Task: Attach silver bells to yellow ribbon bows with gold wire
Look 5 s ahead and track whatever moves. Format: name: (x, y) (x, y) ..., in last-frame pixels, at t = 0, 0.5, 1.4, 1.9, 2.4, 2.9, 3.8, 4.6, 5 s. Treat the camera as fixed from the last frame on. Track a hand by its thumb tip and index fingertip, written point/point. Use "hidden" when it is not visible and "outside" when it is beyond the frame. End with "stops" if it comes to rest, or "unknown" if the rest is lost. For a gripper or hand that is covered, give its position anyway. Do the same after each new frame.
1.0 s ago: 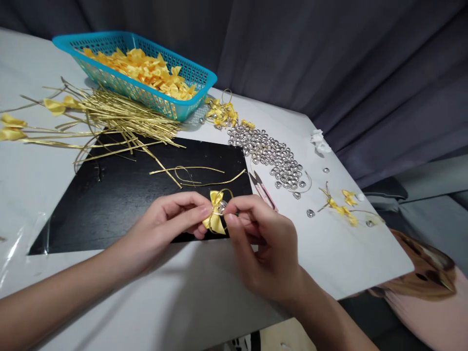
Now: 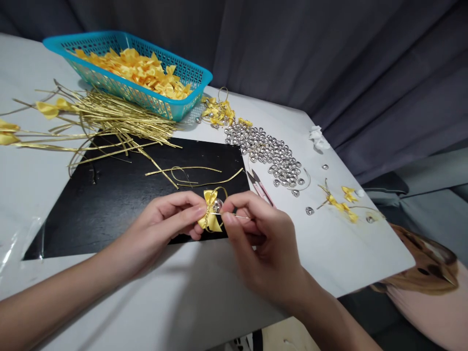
yellow ribbon bow with silver bell: (211, 210) (211, 208) (210, 210) (209, 209) (209, 209) (206, 209) (206, 209) (204, 214) (202, 213)
needle with gold wire: (230, 214) (229, 212) (221, 215) (220, 214) (222, 213) (220, 213) (220, 214) hidden hidden
left hand: (213, 208)/(207, 221) (212, 208)/(207, 222) (212, 208)/(215, 215) (211, 208)/(216, 212) (210, 209)/(215, 213) (213, 209)/(213, 215) (209, 211)/(216, 215) (208, 220)/(200, 241) (207, 218)/(202, 228)
right hand: (222, 218)/(222, 222) (222, 218)/(222, 220) (220, 216)/(218, 221) (223, 216)/(219, 217) (223, 218)/(217, 219) (219, 215)/(215, 218) (217, 215)/(212, 218) (217, 213)/(216, 224) (213, 211)/(212, 218)

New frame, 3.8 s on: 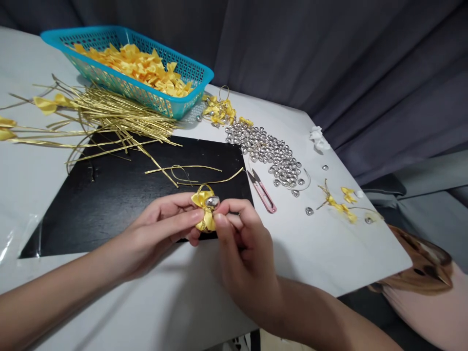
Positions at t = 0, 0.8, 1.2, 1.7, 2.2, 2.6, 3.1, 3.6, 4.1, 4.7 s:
left hand: (210, 210)/(217, 214) (208, 220)/(200, 241) (207, 218)/(202, 228) (206, 222)/(201, 231) (207, 217)/(214, 226) (208, 217)/(209, 219) (204, 196)/(210, 204) (205, 218)/(204, 219) (205, 217)/(198, 225) (203, 212)/(196, 214)
right hand: (218, 214)/(212, 218) (218, 213)/(217, 224) (214, 210)/(212, 217) (219, 215)/(213, 227) (218, 216)/(214, 227) (214, 216)/(211, 224) (210, 214)/(202, 219) (214, 226)/(205, 233) (214, 223)/(204, 234) (217, 215)/(206, 220)

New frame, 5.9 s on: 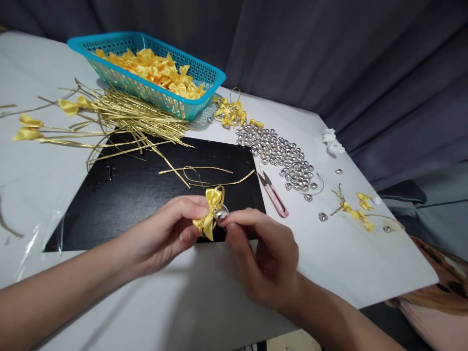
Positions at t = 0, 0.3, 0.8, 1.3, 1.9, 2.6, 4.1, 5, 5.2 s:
yellow ribbon bow with silver bell: (212, 213) (213, 213) (212, 219) (210, 210) (220, 216) (228, 227) (228, 210) stops
needle with gold wire: hidden hidden hidden hidden (242, 224) (250, 229) (242, 213) (241, 208) (238, 214)
left hand: (214, 217)/(207, 216) (214, 218)/(205, 214) (216, 227)/(211, 222) (215, 218)/(208, 215) (225, 216)/(223, 223) (234, 227)/(222, 242) (230, 219)/(229, 211) (227, 211)/(226, 223) (228, 215)/(227, 221)
right hand: (233, 229)/(221, 231) (229, 229)/(223, 232) (228, 230)/(219, 234) (228, 227)/(221, 230) (259, 238)/(249, 241) (287, 216)/(278, 221) (252, 212)/(239, 216) (245, 211)/(238, 218) (246, 217)/(238, 222)

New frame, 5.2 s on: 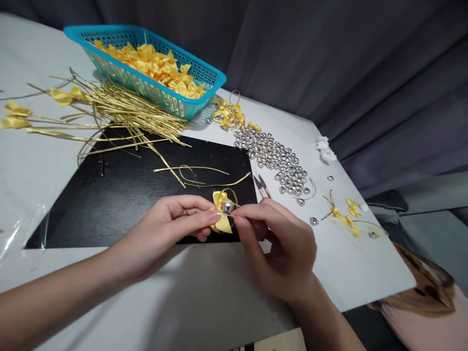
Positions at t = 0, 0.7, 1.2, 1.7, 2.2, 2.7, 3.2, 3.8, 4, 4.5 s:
yellow ribbon bow with silver bell: (222, 210) (223, 212) (223, 216) (222, 216) (216, 218) (218, 219) (220, 216) (221, 213) stops
needle with gold wire: (232, 215) (233, 215) (238, 214) (247, 207) (223, 200) (221, 199) (235, 190) (237, 202) (247, 204) (233, 209)
left hand: (222, 216)/(221, 222) (221, 216)/(221, 222) (224, 221)/(217, 232) (224, 220)/(213, 235) (223, 220)/(218, 232) (218, 224)/(210, 236) (220, 218)/(212, 231) (222, 211)/(217, 227) (222, 210)/(219, 222) (215, 207)/(216, 219)
right hand: (240, 218)/(231, 224) (239, 222)/(234, 229) (232, 215)/(231, 213) (243, 224)/(216, 222) (224, 213)/(219, 219) (222, 225)/(210, 218) (227, 212)/(223, 213) (240, 205)/(227, 200) (273, 198)/(260, 176) (232, 213)/(231, 217)

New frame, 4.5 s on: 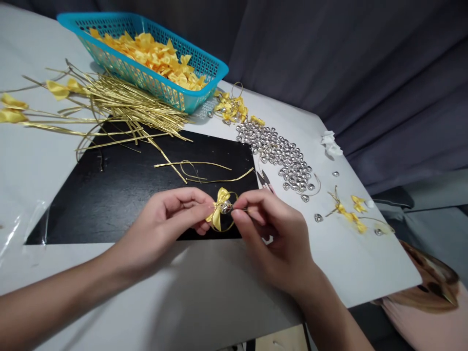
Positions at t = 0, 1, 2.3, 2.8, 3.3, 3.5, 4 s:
yellow ribbon bow with silver bell: (220, 209) (216, 208) (215, 208) (217, 207) (212, 209) (210, 209) (210, 213)
needle with gold wire: (235, 206) (233, 205) (228, 208) (226, 205) (223, 204) stops
left hand: (217, 203)/(218, 215) (219, 201)/(216, 216) (217, 203)/(213, 218) (220, 204)/(214, 219) (216, 205)/(208, 216) (212, 207)/(206, 215) (213, 212)/(205, 216)
right hand: (235, 210)/(234, 214) (245, 223)/(234, 230) (240, 226)/(228, 228) (230, 225)/(220, 228) (222, 227)/(211, 228) (220, 228)/(209, 232) (226, 224)/(212, 226)

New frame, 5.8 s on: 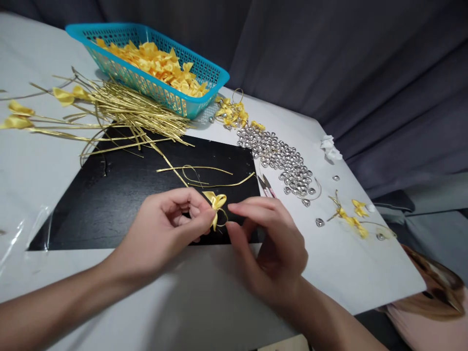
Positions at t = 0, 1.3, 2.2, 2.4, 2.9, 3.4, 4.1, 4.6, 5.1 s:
yellow ribbon bow with silver bell: (216, 207) (218, 209) (221, 213) (224, 213) (226, 218) (225, 218) (221, 213) (225, 210) (220, 199)
needle with gold wire: (222, 218) (246, 236) (253, 215) (256, 196) (288, 209) (249, 199) (247, 201) (275, 205) (237, 212)
left hand: (221, 216)/(208, 228) (216, 217)/(211, 229) (220, 210)/(217, 222) (221, 209)/(218, 223) (222, 213)/(216, 230) (222, 213)/(218, 229) (217, 208)/(215, 224) (224, 210)/(223, 222) (219, 199)/(217, 210)
right hand: (230, 223)/(226, 210) (297, 213)/(292, 209) (278, 187)/(279, 189) (288, 199)/(296, 169) (273, 202)/(280, 201) (263, 217)/(252, 200) (268, 202)/(242, 199) (287, 197)/(274, 197) (243, 203)/(230, 209)

